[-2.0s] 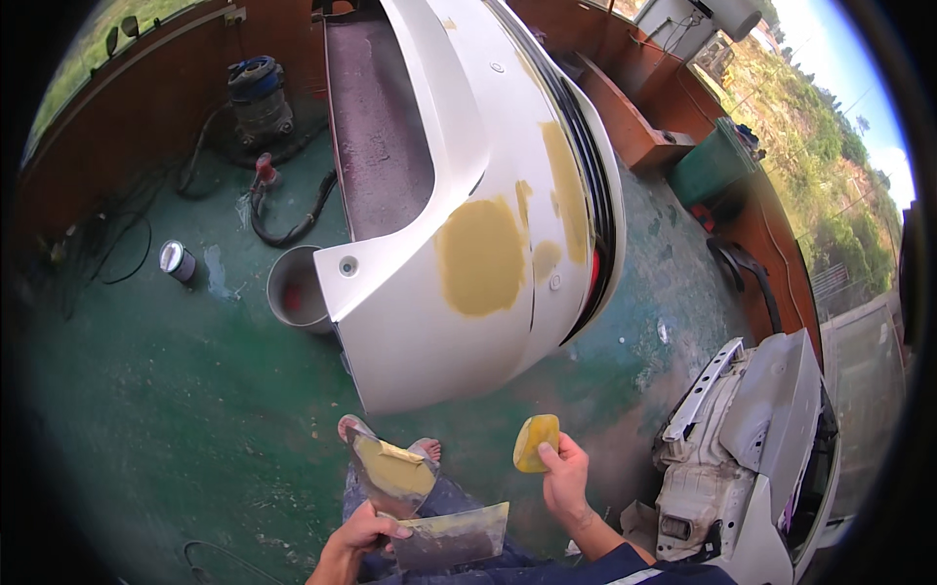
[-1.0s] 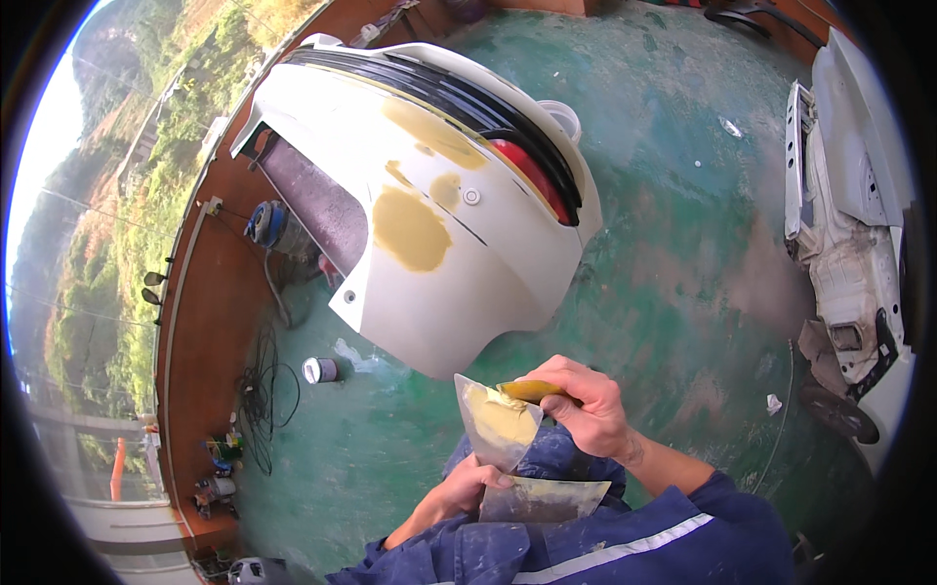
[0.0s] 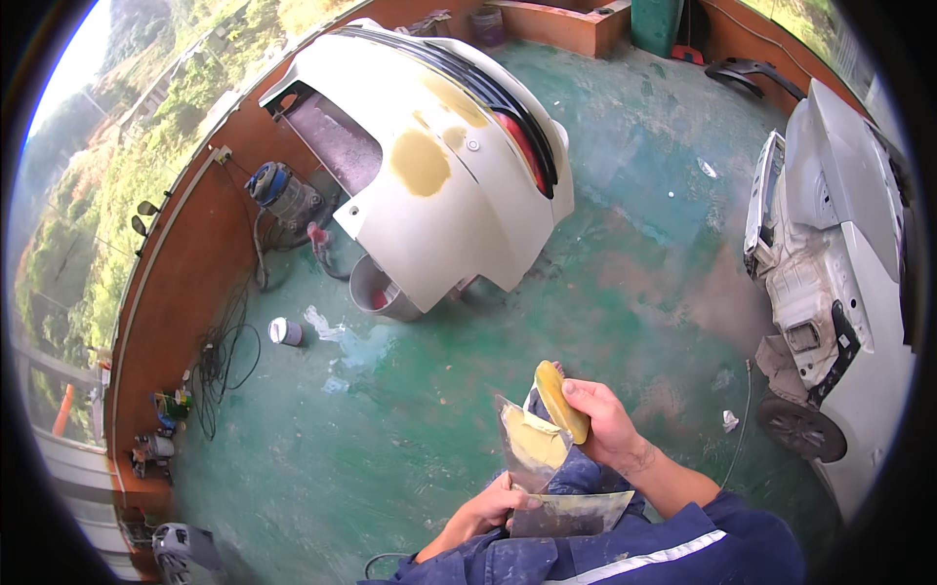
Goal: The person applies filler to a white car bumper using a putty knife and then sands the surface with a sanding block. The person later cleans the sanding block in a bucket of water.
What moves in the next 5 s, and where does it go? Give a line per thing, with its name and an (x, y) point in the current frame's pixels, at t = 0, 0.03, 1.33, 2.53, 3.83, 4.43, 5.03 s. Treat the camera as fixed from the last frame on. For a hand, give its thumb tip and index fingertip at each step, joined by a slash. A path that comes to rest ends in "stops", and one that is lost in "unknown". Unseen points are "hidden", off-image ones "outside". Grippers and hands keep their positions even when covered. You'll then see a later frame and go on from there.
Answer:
yellow rubber spreader: (561, 402) (562, 411) (786, 348) (692, 147) (618, 130) (549, 76) (501, 75)
wide putty knife with handle: (533, 443) (541, 448) (752, 381) (666, 195) (544, 141) (511, 156) (509, 132)
rectangular metal scraper: (571, 513) (578, 519) (777, 438) (710, 245) (594, 118) (554, 135) (554, 105)
left hand: (532, 501)/(548, 485) (536, 507)/(553, 492) (766, 431)/(756, 416) (687, 232)/(687, 239) (594, 130)/(587, 134) (555, 145)/(555, 149) (544, 111)/(544, 118)
right hand: (559, 395)/(538, 402) (562, 397)/(538, 408) (788, 360)/(785, 358) (693, 152)/(686, 149) (617, 123)/(609, 131) (555, 83)/(545, 73) (523, 72)/(495, 72)

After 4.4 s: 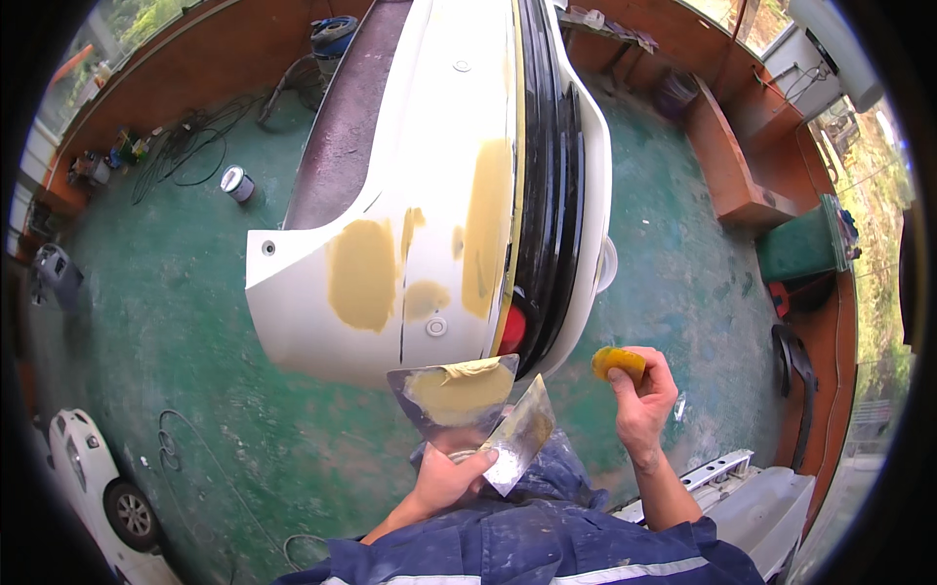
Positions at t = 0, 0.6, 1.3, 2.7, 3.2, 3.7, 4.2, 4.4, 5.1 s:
yellow rubber spreader: (618, 364) (565, 318) (557, 217) (565, 205) (534, 300) (565, 231) (573, 336) (581, 370) (752, 394)
wide putty knife with handle: (455, 398) (495, 361) (399, 430) (401, 425) (389, 431) (401, 418) (522, 400) (529, 402) (676, 408)
rectangular metal scraper: (517, 436) (563, 413) (511, 383) (508, 384) (500, 398) (506, 403) (570, 468) (566, 480) (677, 483)
left hand: (496, 455)/(497, 450) (544, 409)/(541, 402) (482, 427)/(477, 426) (476, 423)/(463, 436) (461, 435)/(452, 438) (470, 441)/(463, 438) (527, 471)/(538, 457) (532, 473)/(533, 471) (667, 468)/(662, 459)
right hand: (612, 376)/(619, 358) (591, 352)/(558, 321) (568, 230)/(547, 217) (561, 223)/(552, 197) (561, 295)/(561, 281) (572, 237)/(560, 224) (571, 351)/(554, 332) (591, 376)/(579, 362) (755, 400)/(748, 392)

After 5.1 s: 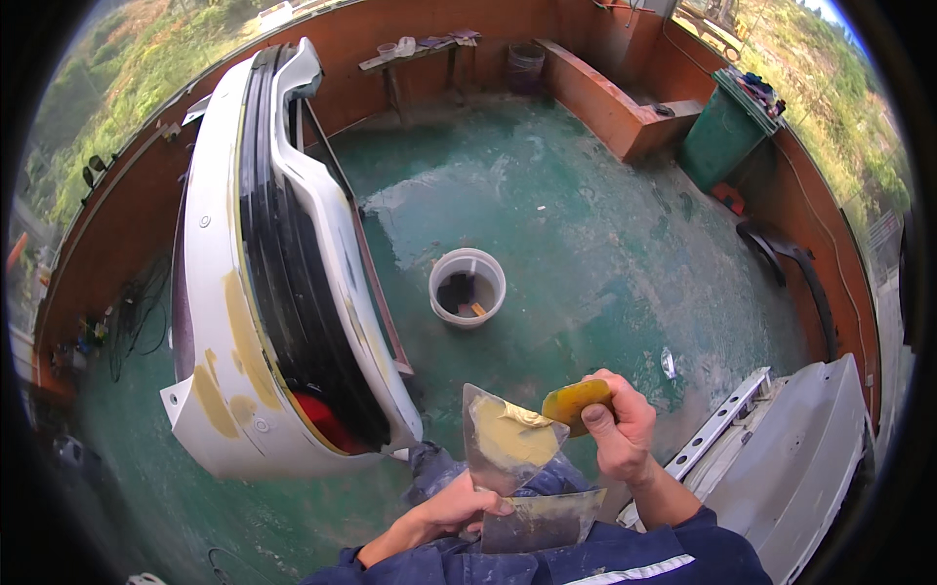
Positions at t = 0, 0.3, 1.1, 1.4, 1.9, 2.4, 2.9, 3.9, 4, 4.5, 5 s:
yellow rubber spreader: (577, 405) (715, 352) (636, 153) (564, 120) (557, 76) (551, 73) (544, 80) (508, 126) (499, 142) (499, 129) (482, 211)
wide putty knife with handle: (508, 437) (631, 409) (655, 200) (594, 161) (578, 131) (578, 105) (569, 103) (550, 162) (560, 201) (549, 188) (560, 230)
rectangular metal scraper: (542, 521) (649, 488) (681, 242) (646, 183) (636, 128) (628, 97) (623, 98) (587, 122) (577, 148) (595, 147) (584, 178)
left hand: (507, 510)/(515, 495) (624, 473)/(625, 458) (656, 229)/(660, 240) (622, 185)/(623, 191) (623, 140)/(622, 144) (622, 108)/(618, 113) (618, 110)/(615, 115) (594, 144)/(596, 154) (596, 169)/(601, 181) (598, 172)/(592, 179) (602, 201)/(601, 208)
right hand: (580, 415)/(574, 402) (708, 342)/(692, 359) (640, 167)/(632, 180) (573, 121)/(563, 134) (560, 70)/(546, 83) (545, 69)/(556, 81) (548, 80)/(557, 94) (508, 121)/(506, 137) (497, 132)/(495, 149) (507, 122)/(491, 136) (492, 193)/(495, 206)

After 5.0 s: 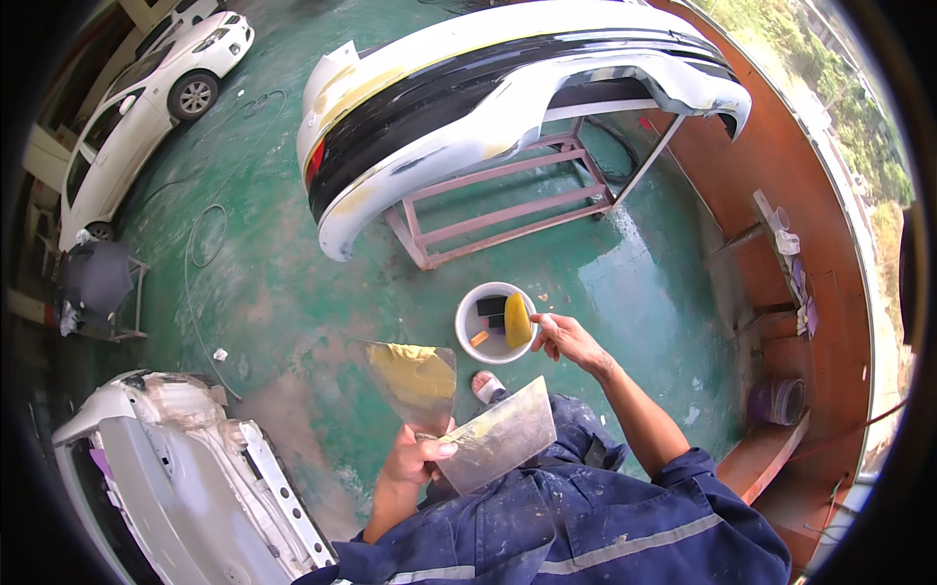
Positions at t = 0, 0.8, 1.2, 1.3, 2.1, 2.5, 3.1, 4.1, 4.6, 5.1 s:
yellow rubber spreader: (517, 319) (599, 368) hidden hidden hidden hidden hidden hidden hidden hidden
wide putty knife with handle: (414, 382) (649, 386) (741, 451) (750, 456) (834, 419) (840, 396) (843, 373) (861, 350) (880, 342) (872, 363)
rectangular metal scraper: (495, 436) (710, 419) (771, 473) (779, 476) (853, 440) (841, 425) (809, 419) (876, 362) (874, 371) (878, 377)
left hand: (445, 447)/(445, 446) (654, 443)/(648, 443) (724, 498)/(723, 499) (730, 501)/(732, 502) (835, 418)/(823, 431) (840, 406)/(832, 410) (843, 395)/(837, 391) (863, 371)/(852, 360) (881, 382)/(869, 337) (867, 396)/(865, 356)
right hand: (538, 332)/(533, 338) (717, 419)/(713, 410) (777, 469)/(777, 462) (783, 474)/(783, 467) (853, 440)/(851, 439) (843, 424)/(840, 426) (810, 423)/(807, 425) (879, 362)/(877, 357) (876, 370)/(872, 363) (880, 381)/(877, 377)

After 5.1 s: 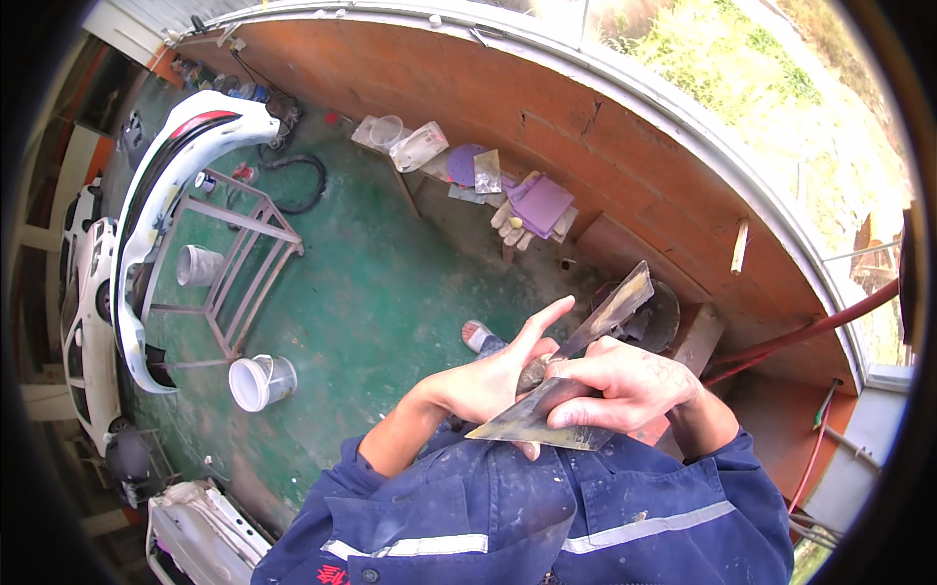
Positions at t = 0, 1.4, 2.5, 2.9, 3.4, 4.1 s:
wide putty knife with handle: (612, 310) (494, 291) (468, 304) (508, 308) (514, 268) (496, 235)
rectangular metal scraper: (539, 417) (568, 285) (553, 284) (570, 303) (620, 297) (632, 311)
left hand: (541, 454)/(562, 300) (510, 365)/(504, 340) (423, 351)/(451, 393) (463, 350)/(478, 395) (508, 327)/(508, 345) (504, 289)/(505, 294)
right hand: (554, 433)/(538, 415) (585, 269)/(583, 255) (532, 283)/(537, 252) (571, 296)/(556, 271) (619, 298)/(624, 289) (653, 310)/(646, 309)

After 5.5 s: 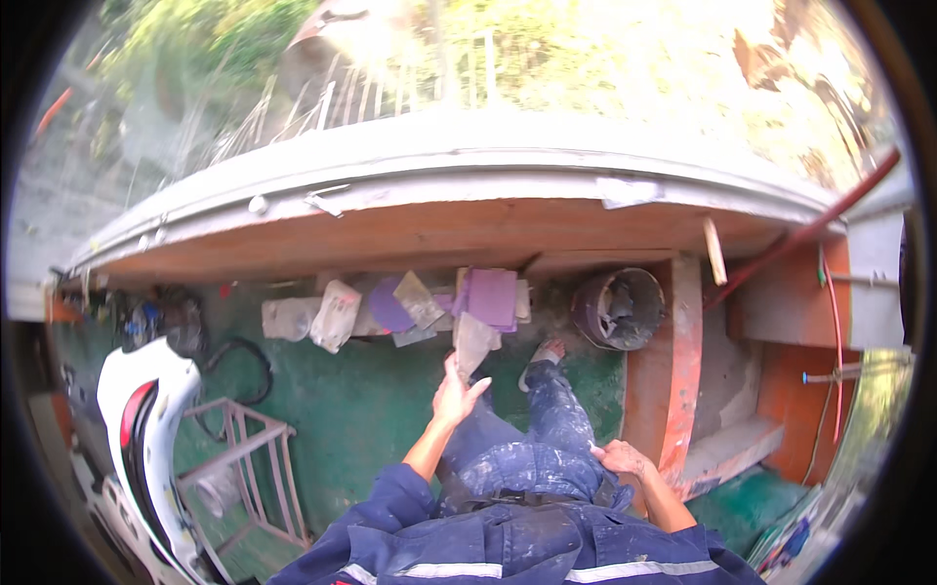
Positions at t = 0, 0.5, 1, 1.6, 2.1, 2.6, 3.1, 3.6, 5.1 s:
wide putty knife with handle: (473, 342) hidden hidden (713, 549) (725, 564) (762, 565) (775, 561) outside outside
rectangular metal scraper: hidden hidden hidden (772, 568) (772, 568) (773, 563) outside outside outside
left hand: (482, 374)/(467, 371) (616, 420)/(610, 394) (654, 493)/(661, 469) (704, 554)/(709, 543) (713, 575)/(716, 566) (750, 579)/(763, 561) (766, 565)/(780, 557) outside outside
right hand: (589, 450)/(597, 459) (565, 512)/(567, 509) (576, 560)/(572, 558) (658, 574)/(654, 574) outside (765, 560)/(760, 558) outside outside outside

